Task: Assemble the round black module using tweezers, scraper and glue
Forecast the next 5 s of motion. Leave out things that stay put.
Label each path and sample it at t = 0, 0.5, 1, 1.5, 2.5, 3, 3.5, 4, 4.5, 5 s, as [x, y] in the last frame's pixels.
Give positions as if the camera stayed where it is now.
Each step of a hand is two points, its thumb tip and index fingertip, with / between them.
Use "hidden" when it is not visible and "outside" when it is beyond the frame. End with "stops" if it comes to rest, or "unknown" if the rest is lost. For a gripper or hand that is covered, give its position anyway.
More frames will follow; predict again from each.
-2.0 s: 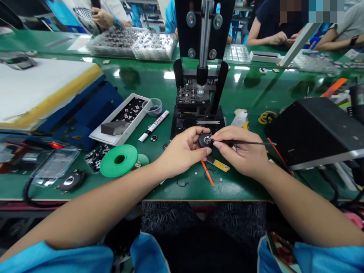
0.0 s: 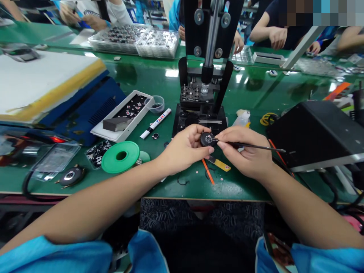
black tweezers: [248, 146] [245, 150] [242, 155] [240, 160] [237, 161] [252, 136] [247, 146] [241, 159] [244, 154] [242, 156]
right hand: [220, 143]/[217, 147] [217, 146]/[215, 150] [215, 148]/[214, 152] [215, 149]/[215, 155] [218, 147]/[214, 155] [224, 136]/[224, 139] [218, 145]/[216, 147] [216, 149]/[213, 154] stops

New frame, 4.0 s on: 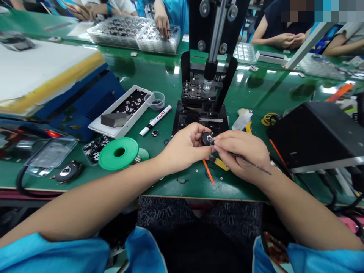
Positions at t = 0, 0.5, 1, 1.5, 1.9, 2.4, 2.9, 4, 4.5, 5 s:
round black module: [208, 139] [208, 140] [208, 140] [207, 140] [207, 140] [210, 140] [209, 138] [209, 137] [209, 138] [204, 129]
black tweezers: [242, 159] [246, 153] [244, 155] [243, 159] [240, 162] [258, 136] [256, 138] [250, 140] [251, 141] [252, 135]
left hand: [219, 154]/[211, 135] [219, 154]/[210, 133] [218, 154]/[211, 133] [215, 153]/[211, 136] [213, 152]/[210, 137] [215, 152]/[212, 133] [216, 153]/[213, 130] [215, 153]/[214, 129] [215, 153]/[214, 129] [211, 139]/[205, 123]
right hand: [217, 148]/[214, 153] [218, 147]/[215, 151] [217, 147]/[216, 152] [216, 148]/[216, 155] [218, 149]/[214, 155] [228, 134]/[228, 136] [225, 138]/[225, 138] [220, 141]/[218, 141] [219, 142]/[219, 143] [222, 141]/[222, 143]

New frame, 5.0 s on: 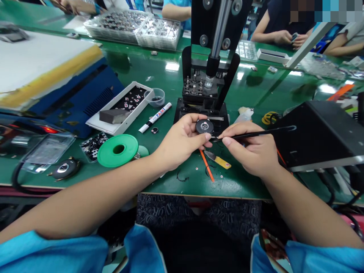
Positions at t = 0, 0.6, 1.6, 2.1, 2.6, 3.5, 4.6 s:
black tweezers: [254, 133] [252, 136] [287, 100] [253, 114] [250, 127] [238, 135] [237, 135]
small translucent glue bottle: [245, 117] [245, 117] [245, 117] [242, 119] [235, 133] [228, 141] [228, 140]
left hand: [212, 137]/[206, 121] [215, 142]/[208, 122] [215, 146]/[210, 122] [215, 142]/[209, 116] [212, 137]/[207, 114] [211, 140]/[209, 116] [211, 143]/[211, 120]
right hand: [223, 139]/[224, 141] [221, 141]/[222, 143] [267, 106]/[267, 100] [236, 123]/[242, 119] [226, 140]/[230, 133] [223, 149]/[224, 143] [222, 148]/[225, 143]

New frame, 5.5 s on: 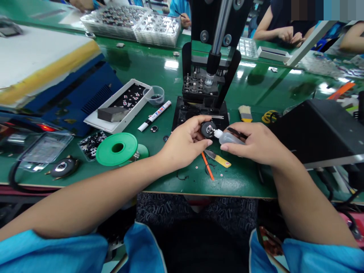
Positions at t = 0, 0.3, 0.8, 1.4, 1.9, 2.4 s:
black tweezers: [237, 134] [239, 133] [238, 133] [252, 120] [256, 111] [310, 102]
small translucent glue bottle: [229, 139] [231, 138] [231, 140] [237, 125] [243, 117] [245, 120]
right hand: [222, 146]/[226, 143] [223, 144]/[231, 142] [224, 145]/[234, 145] [231, 127]/[237, 125] [240, 118]/[243, 113] [244, 99]/[239, 106]

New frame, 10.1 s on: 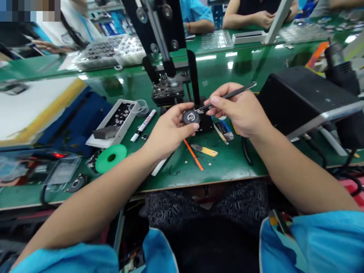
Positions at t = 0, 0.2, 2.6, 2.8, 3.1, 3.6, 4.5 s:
black tweezers: [227, 96] [234, 91] [209, 109] [210, 112] [215, 115] [218, 108] [222, 107]
right hand: [205, 95]/[214, 100] [216, 79]/[221, 95] [194, 125]/[210, 124] [196, 127]/[209, 125] [202, 131]/[216, 127] [200, 123]/[213, 124] [203, 119]/[210, 123]

